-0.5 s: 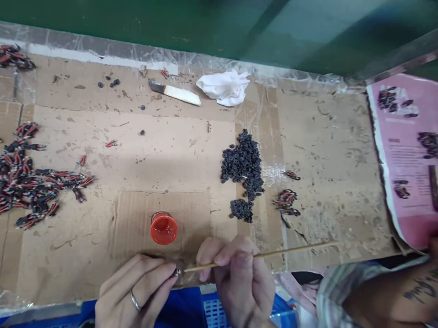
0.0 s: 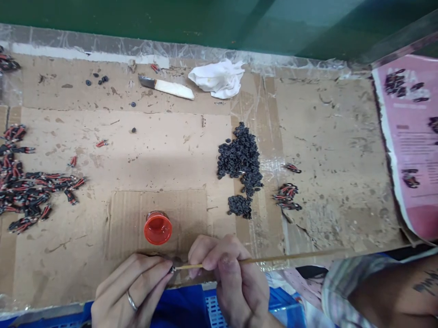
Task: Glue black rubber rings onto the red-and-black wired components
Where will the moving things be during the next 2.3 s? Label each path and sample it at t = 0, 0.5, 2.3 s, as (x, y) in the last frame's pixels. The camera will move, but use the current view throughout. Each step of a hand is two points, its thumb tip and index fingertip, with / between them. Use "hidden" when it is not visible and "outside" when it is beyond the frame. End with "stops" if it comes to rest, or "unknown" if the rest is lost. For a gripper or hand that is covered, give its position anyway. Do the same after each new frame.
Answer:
thin wooden glue stick: (257, 260) hidden (280, 271)
small wired component: (172, 270) (177, 271) (198, 276)
left hand: (171, 281)/(174, 266) (170, 287)/(176, 267) (192, 289)/(199, 280)

